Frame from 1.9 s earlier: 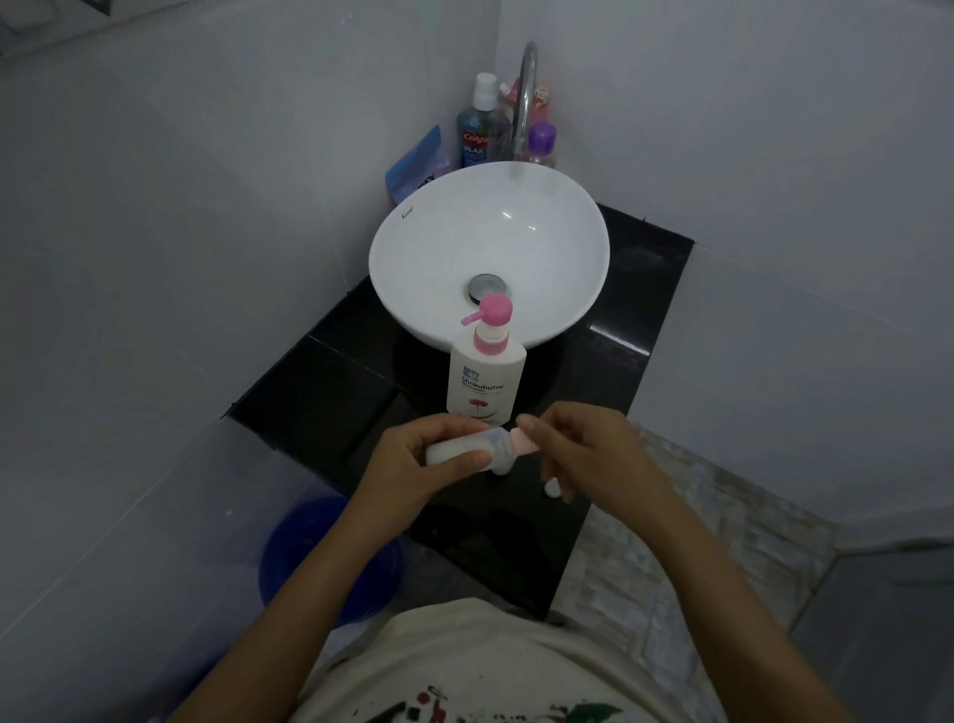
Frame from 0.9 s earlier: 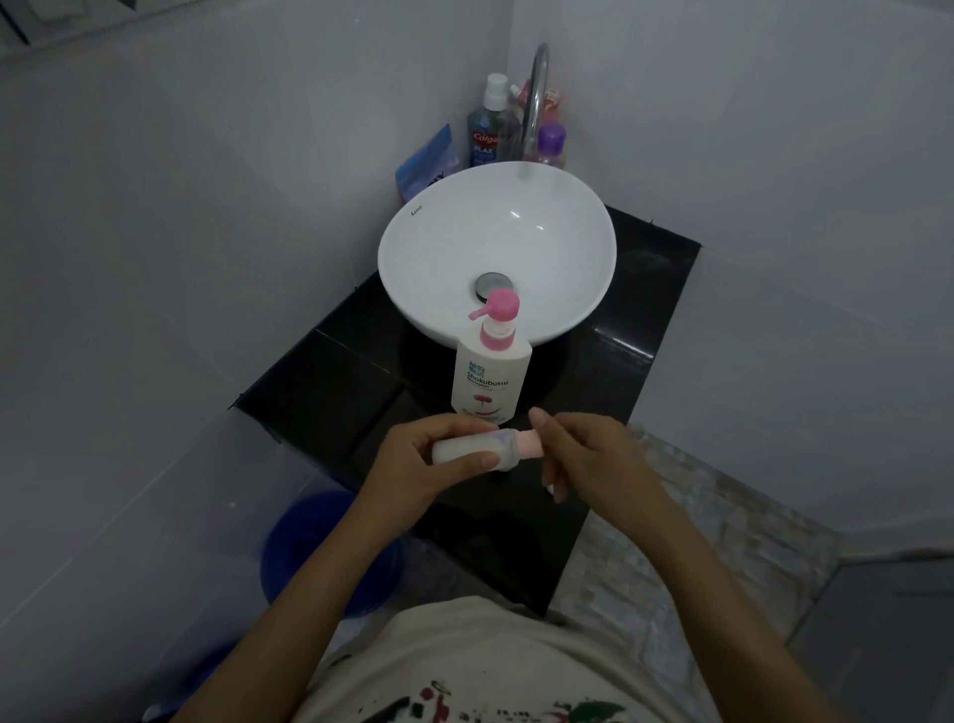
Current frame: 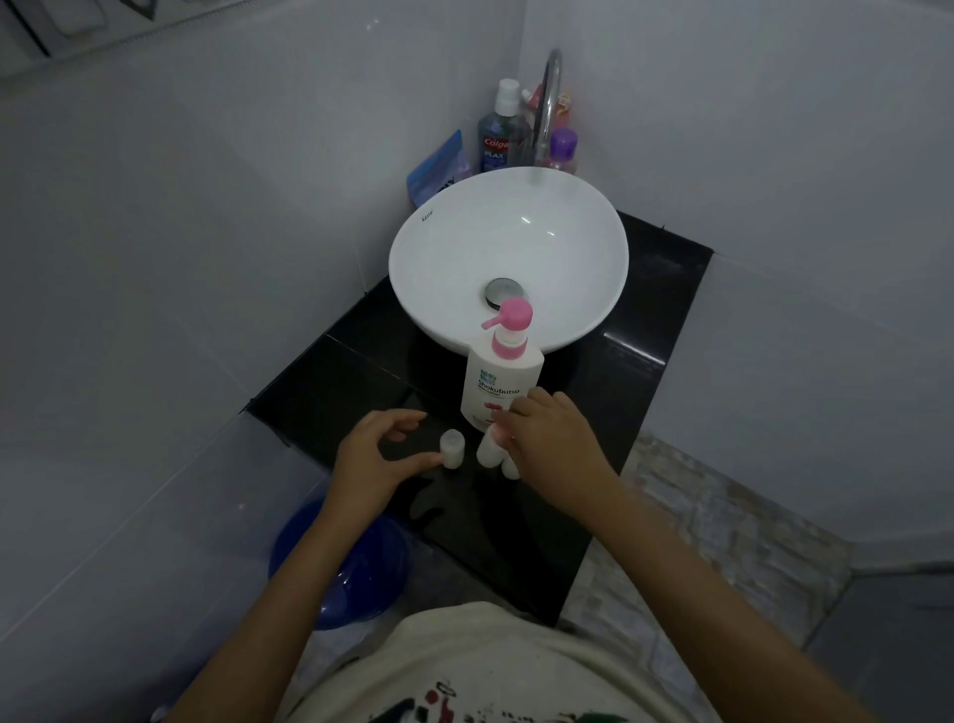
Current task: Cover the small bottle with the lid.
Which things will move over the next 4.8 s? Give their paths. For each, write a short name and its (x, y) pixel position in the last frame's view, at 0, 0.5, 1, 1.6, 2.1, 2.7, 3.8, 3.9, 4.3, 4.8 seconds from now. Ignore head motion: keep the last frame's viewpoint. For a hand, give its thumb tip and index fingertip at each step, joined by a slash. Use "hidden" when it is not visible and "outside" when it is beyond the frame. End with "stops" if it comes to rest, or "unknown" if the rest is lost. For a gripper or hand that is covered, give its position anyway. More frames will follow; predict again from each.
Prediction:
small bottle with pink cap: (493, 444) (485, 458) stops
small translucent white bottle: (452, 449) (452, 450) (434, 440) (461, 445) (491, 451) (496, 443) (492, 438) stops
small white cap: hidden hidden (565, 494) (556, 448) (548, 437) (559, 433) (551, 430) (555, 431) (550, 428) (543, 423)
left hand: (442, 458)/(428, 414) (458, 471)/(456, 433) (441, 456)/(433, 419) (462, 454)/(464, 418) (494, 461)/(502, 430) (500, 448)/(508, 418) (495, 442)/(502, 413) stops
right hand: (510, 450)/(499, 423) (494, 452)/(486, 420) (569, 478)/(580, 461) (555, 451)/(559, 443) (553, 451)/(543, 421) (570, 387)/(570, 463) (547, 422)/(547, 432) (551, 406)/(551, 438) (554, 407)/(542, 423) (540, 432)/(531, 417)

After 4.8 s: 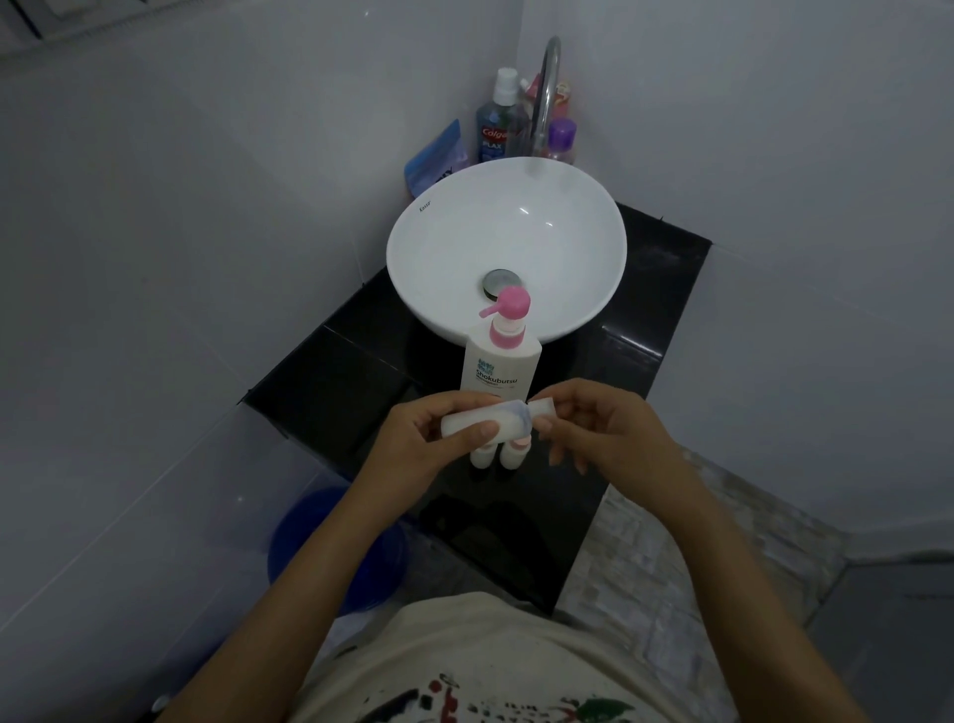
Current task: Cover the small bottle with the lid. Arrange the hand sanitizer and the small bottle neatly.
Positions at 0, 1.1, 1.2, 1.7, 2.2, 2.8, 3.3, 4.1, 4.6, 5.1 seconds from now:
white pump bottle with pink pump: (501, 367) (501, 367) (501, 367) (501, 367) (501, 367) (501, 367) (495, 365) (275, 321) (263, 323) (266, 324)
small translucent white bottle: (486, 423) (482, 416) (481, 417) (474, 433) (448, 438) stops
small white cap: (541, 410) (531, 398) (530, 397) (502, 410) (453, 426) stops
left hand: (489, 426)/(498, 399) (485, 427)/(488, 388) (486, 428)/(490, 387) (488, 452)/(487, 406) (453, 456)/(453, 427) (429, 424)/(437, 391) (477, 390)/(480, 352) (280, 349)/(251, 335) (270, 346)/(241, 336) (270, 346)/(242, 341)
right hand: (538, 419)/(529, 405) (525, 397)/(516, 396) (524, 396)/(516, 397) (507, 415)/(506, 376) (542, 414)/(548, 397) (530, 403)/(540, 369) (511, 395)/(511, 370) (316, 332)/(298, 315) (304, 333)/(290, 320) (298, 334)/(291, 319)

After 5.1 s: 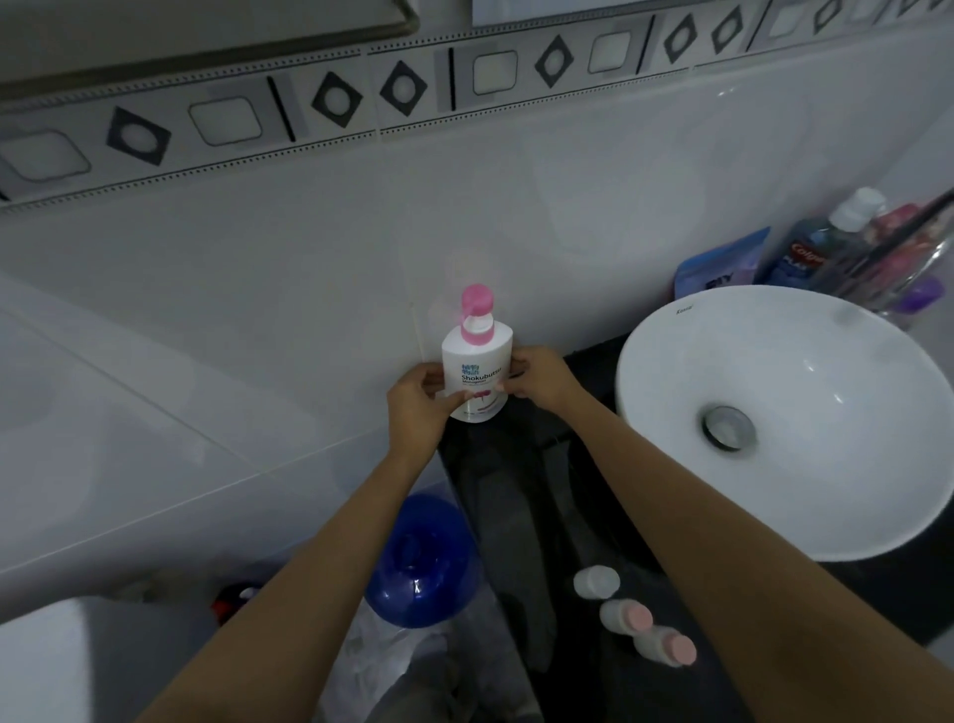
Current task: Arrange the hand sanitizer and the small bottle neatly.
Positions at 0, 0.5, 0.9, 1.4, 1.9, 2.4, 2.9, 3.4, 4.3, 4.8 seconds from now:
small bottle with pink cap: (626, 617) (626, 617) (624, 616) (623, 614) (541, 463) (497, 423) stops
small bottle with pink cap: (665, 645) (665, 645) (665, 645) (665, 645) (665, 645) (665, 645) (665, 645) (665, 645) (651, 616) (535, 416)
small translucent white bottle: (595, 583) (595, 583) (594, 586) (591, 579) (497, 458) (470, 429) stops
small white cap: (605, 581) (605, 581) (604, 579) (598, 573) (497, 448) (470, 419) stops
left hand: (471, 392)/(450, 373) (522, 489)/(518, 476) (592, 621)/(615, 556) (591, 600)/(602, 576) (503, 473)/(499, 449) (475, 439)/(469, 430) (480, 440)/(472, 424) (466, 459)/(455, 442) (527, 622)/(529, 583) (526, 625)/(535, 579)
right hand: (499, 390)/(498, 369) (626, 494)/(633, 481) (620, 623)/(644, 594) (621, 610)/(638, 610) (538, 466)/(546, 465) (494, 425)/(498, 423) (490, 423)/(495, 413) (517, 439)/(520, 413) (650, 635)/(661, 620) (541, 428)/(542, 423)

